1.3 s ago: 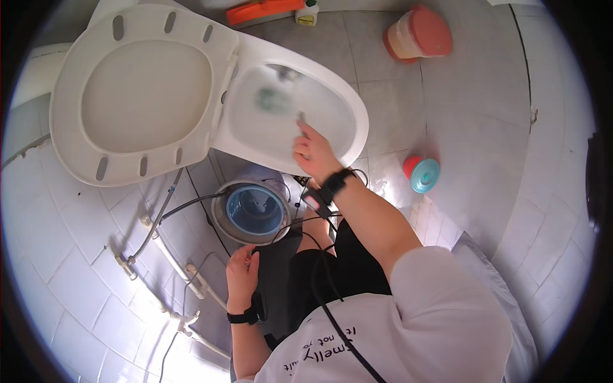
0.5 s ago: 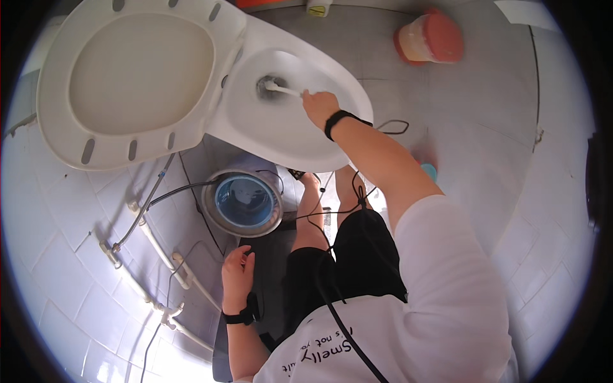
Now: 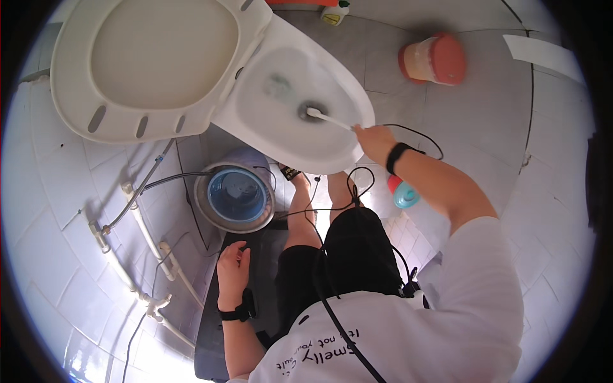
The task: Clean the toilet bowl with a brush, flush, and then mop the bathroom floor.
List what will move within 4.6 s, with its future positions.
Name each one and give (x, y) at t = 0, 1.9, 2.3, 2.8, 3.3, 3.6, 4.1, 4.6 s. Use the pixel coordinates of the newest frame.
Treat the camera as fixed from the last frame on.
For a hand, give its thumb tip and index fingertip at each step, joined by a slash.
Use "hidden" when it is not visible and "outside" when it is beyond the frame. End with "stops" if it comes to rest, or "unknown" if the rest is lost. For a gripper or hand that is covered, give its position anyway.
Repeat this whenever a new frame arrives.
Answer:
white toilet brush with gray bristles: (329, 119) (288, 93) (338, 142) (340, 137) (349, 118) (327, 77) (276, 103) (277, 125)
right hand: (360, 134)/(361, 131) (312, 102)/(313, 104) (380, 142)/(373, 140) (383, 138)/(382, 138) (388, 130)/(386, 127) (374, 92)/(367, 77) (290, 125)/(292, 128) (314, 144)/(310, 145)

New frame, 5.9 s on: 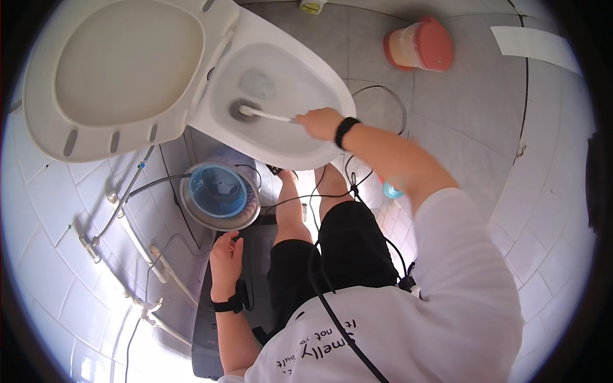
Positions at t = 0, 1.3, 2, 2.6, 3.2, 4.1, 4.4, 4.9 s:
white toilet brush with gray bristles: (266, 115) (330, 130) (336, 104) (278, 90) (319, 133) (277, 94) (312, 118) (314, 95)
translucent blue plastic basin: (217, 191) (217, 191) (229, 185) (232, 188) (226, 204) (253, 154) (241, 164) (237, 169)
left hand: (239, 238)/(235, 232) (240, 231)/(237, 226) (231, 205)/(240, 203) (227, 210)/(215, 210) (234, 232)/(223, 226) (241, 194)/(212, 184) (234, 201)/(217, 193) (231, 202)/(208, 196)
right hand: (310, 123)/(305, 122) (377, 128)/(371, 125) (390, 124)/(379, 106) (321, 90)/(312, 82) (370, 130)/(356, 121) (318, 109)/(315, 106) (352, 117)/(344, 112) (353, 100)/(344, 92)

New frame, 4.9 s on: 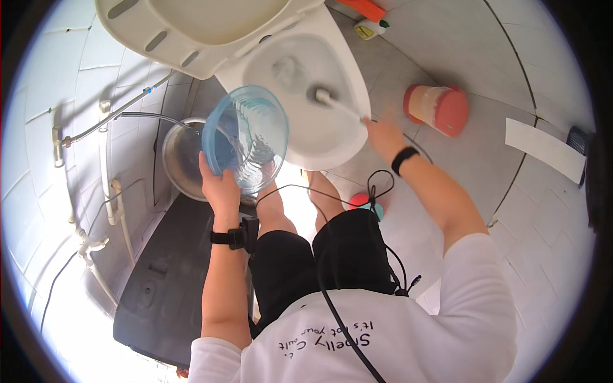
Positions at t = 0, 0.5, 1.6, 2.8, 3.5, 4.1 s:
white toilet brush with gray bristles: (341, 107) (346, 128) (285, 116) (282, 118) (297, 77) (311, 142)
translucent blue plastic basin: (245, 139) (292, 131) (189, 174) (210, 166) (202, 178) (227, 165)
left hand: (226, 168)/(203, 152) (275, 162)/(257, 130) (184, 202)/(165, 198) (204, 188)/(203, 185) (201, 213)/(189, 198) (214, 204)/(201, 186)
right hand: (373, 127)/(367, 118) (377, 152)/(373, 146) (316, 138)/(313, 145) (313, 156)/(310, 138) (304, 95)/(305, 96) (343, 162)/(331, 153)

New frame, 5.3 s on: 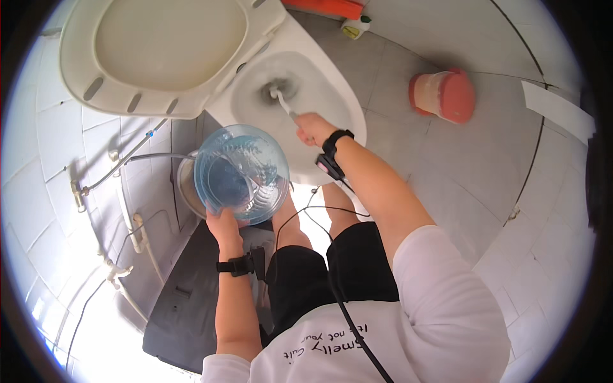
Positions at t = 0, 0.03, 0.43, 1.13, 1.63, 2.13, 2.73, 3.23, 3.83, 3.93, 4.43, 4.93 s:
white toilet brush with gray bristles: (284, 104) (283, 101) (304, 84) (293, 86) (335, 118) (343, 146) (345, 150) (300, 130) (311, 106) (318, 110) (325, 115) (306, 115)
translucent blue plastic basin: (241, 174) (241, 173) (233, 181) (235, 184) (230, 186) (229, 186) (239, 180) (259, 154) (246, 120) (228, 127) (202, 204) (229, 185)
left hand: (230, 205)/(219, 191) (227, 207)/(216, 194) (220, 214)/(214, 203) (224, 213)/(218, 204) (219, 214)/(214, 206) (219, 215)/(212, 206) (228, 211)/(210, 199) (246, 189)/(218, 166) (225, 157)/(215, 121) (213, 171)/(197, 137) (199, 220)/(180, 214) (219, 204)/(206, 201)
right hand: (305, 126)/(306, 130) (294, 119)/(295, 124) (318, 110)/(315, 111) (319, 95)/(317, 89) (374, 136)/(367, 119) (383, 158)/(384, 153) (384, 166)/(384, 164) (330, 150)/(327, 138) (337, 131)/(339, 134) (346, 134)/(347, 131) (375, 147)/(369, 130) (337, 130)/(339, 129)

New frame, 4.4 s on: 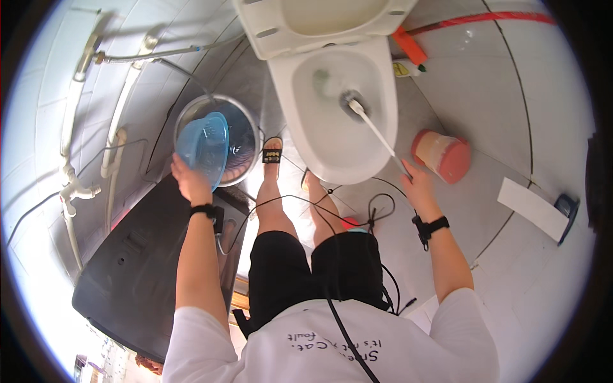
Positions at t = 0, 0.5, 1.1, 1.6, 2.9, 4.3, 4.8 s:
white toilet brush with gray bristles: (374, 129) (346, 119) (348, 94) (338, 96) (369, 147) (385, 141) (430, 119)
translucent blue plastic basin: (203, 151) (224, 146) (209, 156) (218, 158) (323, 100) (214, 154) (228, 158)
left hand: (191, 167)/(174, 151) (205, 160)/(192, 152) (199, 189)/(189, 175) (204, 192)/(193, 175) (294, 124)/(284, 89) (199, 174)/(195, 171) (123, 153)/(111, 134)
right hand: (403, 174)/(403, 159) (370, 146)/(369, 145) (367, 114)/(360, 110) (355, 110)/(355, 112) (392, 182)/(389, 174) (402, 166)/(396, 155) (471, 122)/(463, 117)

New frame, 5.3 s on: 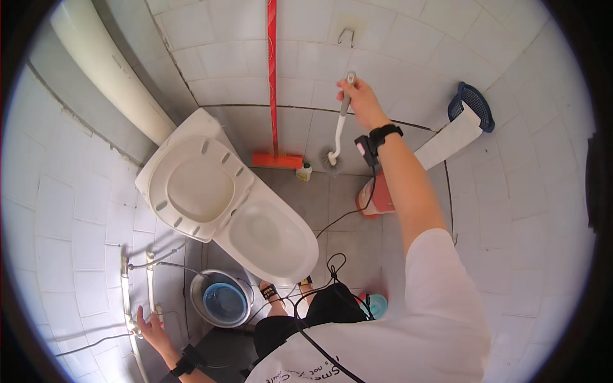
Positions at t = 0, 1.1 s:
white toilet brush with gray bristles: (340, 124) (339, 95)
left hand: (150, 312)/(139, 304) (45, 287)/(32, 277)
right hand: (342, 80)/(338, 84) (343, 53)/(342, 58)

